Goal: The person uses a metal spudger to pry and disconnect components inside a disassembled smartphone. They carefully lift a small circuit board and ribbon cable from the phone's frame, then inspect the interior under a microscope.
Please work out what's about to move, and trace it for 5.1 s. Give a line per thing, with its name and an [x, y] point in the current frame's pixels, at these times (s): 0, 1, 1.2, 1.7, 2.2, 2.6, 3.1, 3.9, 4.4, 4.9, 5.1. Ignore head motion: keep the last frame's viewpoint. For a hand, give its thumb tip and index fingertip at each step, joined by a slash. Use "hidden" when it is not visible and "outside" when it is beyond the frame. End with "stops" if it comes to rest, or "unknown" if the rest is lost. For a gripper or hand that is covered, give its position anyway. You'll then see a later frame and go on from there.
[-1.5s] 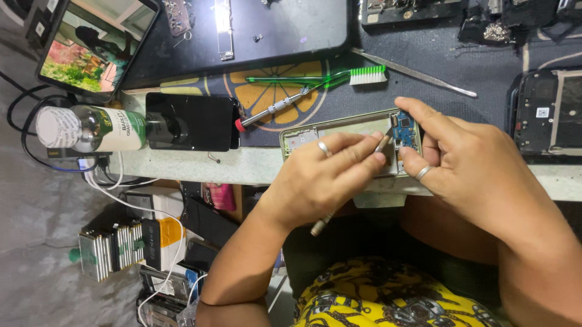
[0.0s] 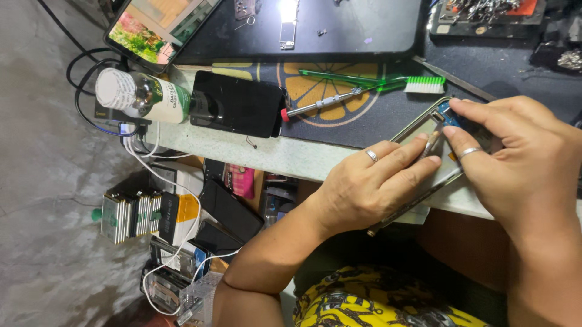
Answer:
metal spudger: [405, 183] [400, 175] [401, 177] [400, 176] [401, 178] [395, 173] [396, 176] [394, 173] [393, 172] [392, 175] [389, 177]
left hand: [413, 182]/[432, 154] [408, 171]/[410, 160] [409, 174]/[410, 159] [412, 171]/[417, 163] [410, 171]/[410, 161] [407, 163]/[417, 160] [412, 170]/[414, 163] [416, 165]/[414, 159] [416, 164]/[413, 160] [414, 171]/[415, 160] [413, 167]/[407, 161]
right hand: [452, 131]/[461, 99] [450, 130]/[467, 94] [449, 129]/[465, 95] [452, 129]/[466, 101] [450, 130]/[464, 104] [452, 137]/[464, 109] [455, 139]/[468, 101] [451, 136]/[464, 111] [455, 133]/[462, 120] [452, 132]/[464, 111] [452, 129]/[466, 110]

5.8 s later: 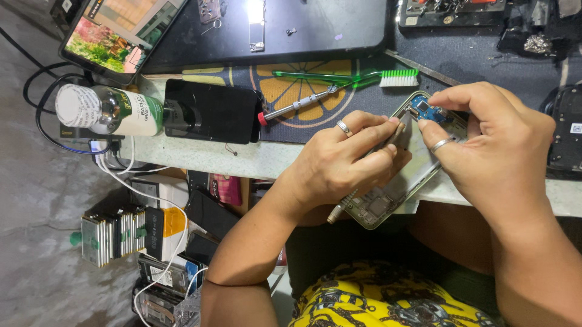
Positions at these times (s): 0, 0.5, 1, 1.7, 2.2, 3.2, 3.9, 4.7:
pale green smartphone frame: [397, 161] [396, 161] [399, 160] [400, 159] [404, 160] [409, 160] [411, 150] [300, 43]
metal spudger: [370, 169] [369, 169] [374, 167] [370, 171] [372, 169] [379, 172] [376, 162] [272, 80]
small blue circuit board: [428, 111] [427, 111] [426, 109] [431, 110] [431, 112] [437, 111] [435, 100] outside
left hand: [392, 160]/[388, 148] [398, 156]/[393, 151] [397, 156]/[393, 145] [393, 158]/[398, 145] [388, 164]/[398, 146] [394, 171]/[408, 150] [401, 148]/[399, 140] [285, 42]/[272, 36]
right hand: [427, 119]/[441, 100] [429, 121]/[443, 103] [430, 124]/[439, 106] [435, 134]/[447, 93] [433, 134]/[449, 87] [434, 129]/[453, 83] [449, 121]/[482, 67] [313, 41]/[311, 19]

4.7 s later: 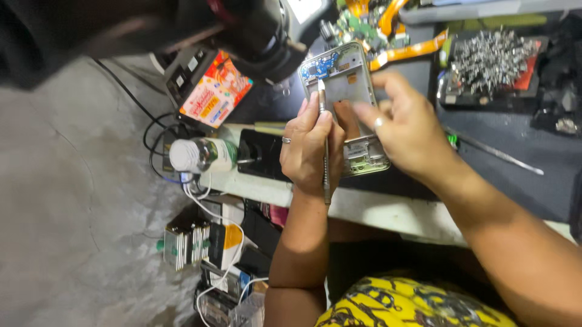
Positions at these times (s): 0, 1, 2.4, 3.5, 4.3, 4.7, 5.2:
pale green smartphone frame: [346, 107] [343, 106] [343, 109] [341, 112] [354, 125] [418, 172] [425, 177]
metal spudger: [325, 141] [320, 135] [321, 136] [319, 138] [319, 153] [378, 215] [385, 227]
small blue circuit board: [320, 67] [313, 68] [314, 71] [312, 73] [328, 79] [350, 106] [375, 135]
left hand: [337, 113]/[329, 111] [332, 109]/[321, 103] [332, 110]/[322, 105] [331, 110]/[321, 106] [335, 130]/[325, 128] [390, 204]/[390, 208] [399, 211]/[403, 214]
right hand: [358, 107]/[357, 89] [359, 111]/[354, 85] [360, 114]/[353, 90] [358, 114]/[352, 88] [375, 142]/[376, 118] [443, 194]/[454, 171] [443, 195]/[455, 175]

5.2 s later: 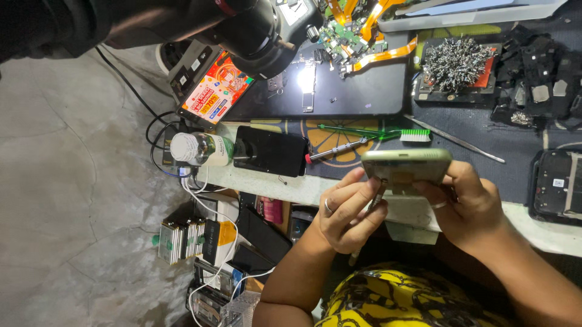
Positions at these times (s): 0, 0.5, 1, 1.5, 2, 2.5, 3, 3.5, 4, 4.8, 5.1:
pale green smartphone frame: [406, 170] [424, 178] [420, 178] [433, 178] [434, 172] [434, 169] [437, 171] stops
metal spudger: [368, 216] [370, 218] [327, 197] [346, 205] [360, 202] [349, 202] [359, 207] [334, 180] [338, 187] [358, 208] [333, 172]
small blue circuit board: [358, 134] [379, 157] [379, 166] stops
left hand: [381, 201]/[384, 202] [381, 205]/[381, 199] [348, 188]/[346, 180] [371, 179]/[362, 172] [375, 184]/[370, 176] [369, 181]/[362, 174] [374, 185]/[369, 178] [360, 169]/[356, 166] [360, 173]/[356, 170] [375, 181]/[371, 174] [359, 164]/[357, 162]
right hand: [422, 187]/[432, 167] [440, 169]/[436, 150] [410, 174]/[416, 158] [379, 190]/[394, 155] [382, 183]/[393, 154] [380, 181]/[396, 160] [382, 180]/[399, 161] stops

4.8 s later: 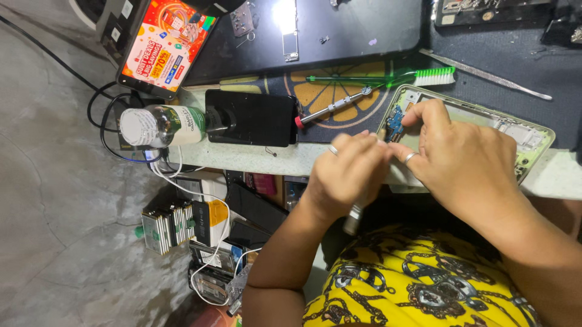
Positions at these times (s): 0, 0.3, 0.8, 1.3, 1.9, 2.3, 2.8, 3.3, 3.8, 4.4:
metal spudger: [366, 186] [332, 144] [337, 158] [336, 152] [335, 170] [349, 188] [362, 192] [353, 189] [346, 187] [369, 195]
left hand: [386, 150]/[382, 143] [364, 131]/[361, 127] [366, 141]/[363, 134] [366, 143]/[362, 135] [369, 153]/[362, 144] [370, 172]/[370, 164] [373, 177]/[376, 169] [370, 172]/[369, 167] [372, 168]/[364, 163] [382, 174]/[380, 169]
right hand: [390, 149]/[412, 118] [389, 148]/[416, 121] [389, 150]/[405, 105] [390, 152]/[413, 111] [396, 113]/[403, 105] [397, 116]/[404, 106] [403, 121]/[403, 108] [398, 122]/[405, 108] [392, 114]/[404, 105] [397, 119]/[403, 106]

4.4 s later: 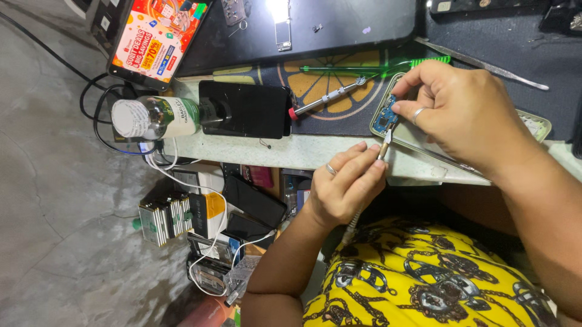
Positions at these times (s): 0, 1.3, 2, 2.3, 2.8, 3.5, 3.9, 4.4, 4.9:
metal spudger: [368, 186] [348, 177] [345, 181] [346, 181] [345, 179] [327, 165] [327, 174] [365, 180] [369, 173]
small blue circuit board: [387, 115] [386, 117] [386, 118] [386, 119] [389, 120] [389, 123] [391, 122] [390, 118] [398, 126]
left hand: [382, 164]/[380, 160] [367, 164]/[367, 157] [366, 162]/[359, 159] [368, 162]/[360, 161] [365, 164]/[361, 154] [357, 152]/[351, 149] [356, 154]/[352, 151] [376, 144]/[374, 125] [379, 158]/[388, 135]
right hand: [397, 108]/[403, 95] [395, 107]/[401, 93] [392, 102]/[403, 96] [390, 98]/[401, 96] [396, 97]/[402, 93] [396, 102]/[405, 99] [399, 102]/[405, 100] [401, 105]/[400, 99] [405, 117]/[400, 96]

